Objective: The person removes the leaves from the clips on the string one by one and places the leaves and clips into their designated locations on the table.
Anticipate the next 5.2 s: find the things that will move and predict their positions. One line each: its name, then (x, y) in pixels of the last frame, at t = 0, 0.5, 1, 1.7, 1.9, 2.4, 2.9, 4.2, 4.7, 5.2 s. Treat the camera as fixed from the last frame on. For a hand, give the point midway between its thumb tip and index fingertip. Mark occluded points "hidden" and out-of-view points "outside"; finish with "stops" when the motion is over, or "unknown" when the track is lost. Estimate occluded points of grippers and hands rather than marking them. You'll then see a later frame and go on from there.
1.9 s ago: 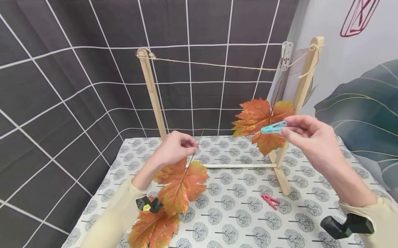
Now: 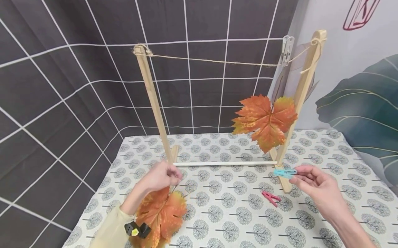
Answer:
orange maple leaf: (161, 214) (160, 218) (160, 219) stops
light blue clothespin: (285, 174) (283, 180) (283, 186) (280, 192) (279, 194) (277, 199) (274, 204) (272, 210) stops
left hand: (182, 183) (180, 193) (180, 197) (182, 197) (183, 197) (183, 198) (183, 199) (184, 202) (185, 203) (195, 180)
right hand: (296, 175) (293, 182) (292, 189) (290, 193) (289, 194) (288, 203) (284, 208) (281, 218) (280, 219) (288, 206)

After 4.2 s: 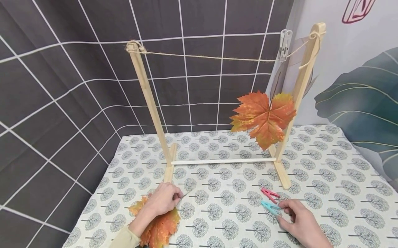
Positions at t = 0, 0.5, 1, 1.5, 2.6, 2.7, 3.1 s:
left hand: (183, 201) (184, 201) (194, 178) (215, 160) (234, 120) (236, 117) (242, 110)
right hand: (281, 215) (279, 216) (287, 203) (289, 179) (302, 116) (305, 107) (306, 81)

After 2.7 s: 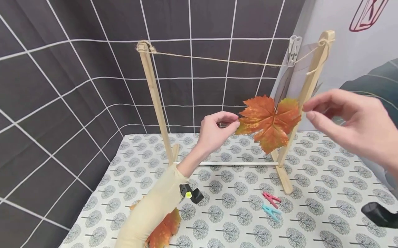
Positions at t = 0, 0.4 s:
left hand: (241, 120) (248, 113)
right hand: (311, 113) (314, 87)

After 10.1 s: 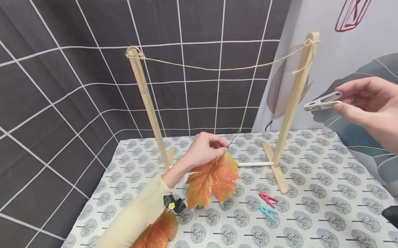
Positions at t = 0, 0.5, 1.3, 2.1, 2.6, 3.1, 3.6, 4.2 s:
orange maple leaf: (212, 179) (203, 186) (185, 198) (173, 208) (167, 214) (163, 218) (161, 221) (159, 224)
white clothespin: (323, 102) (315, 120) (309, 140) (310, 161) (304, 175) (295, 187) (290, 196) (289, 200)
left hand: (230, 150) (221, 158) (204, 171) (194, 184) (189, 190) (185, 195) (183, 199) (182, 204)
right hand: (343, 100) (331, 120) (323, 142) (321, 161) (314, 178) (304, 191) (300, 201) (298, 203)

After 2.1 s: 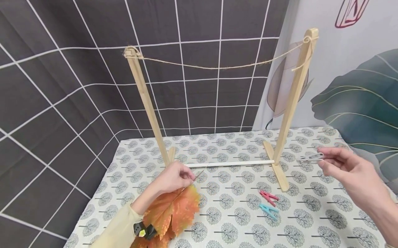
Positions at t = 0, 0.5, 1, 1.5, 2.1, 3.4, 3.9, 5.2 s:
orange maple leaf: (174, 207) (168, 214) (164, 217) (162, 220) (160, 224) (161, 227) (161, 228) hidden
white clothespin: (310, 158) (304, 173) (295, 185) (291, 194) (290, 198) (288, 206) (287, 208) hidden
left hand: (195, 183) (190, 189) (186, 194) (184, 198) (183, 203) (182, 208) (180, 209) unknown
right hand: (322, 159) (314, 175) (305, 189) (301, 199) (299, 201) (299, 210) (298, 212) unknown

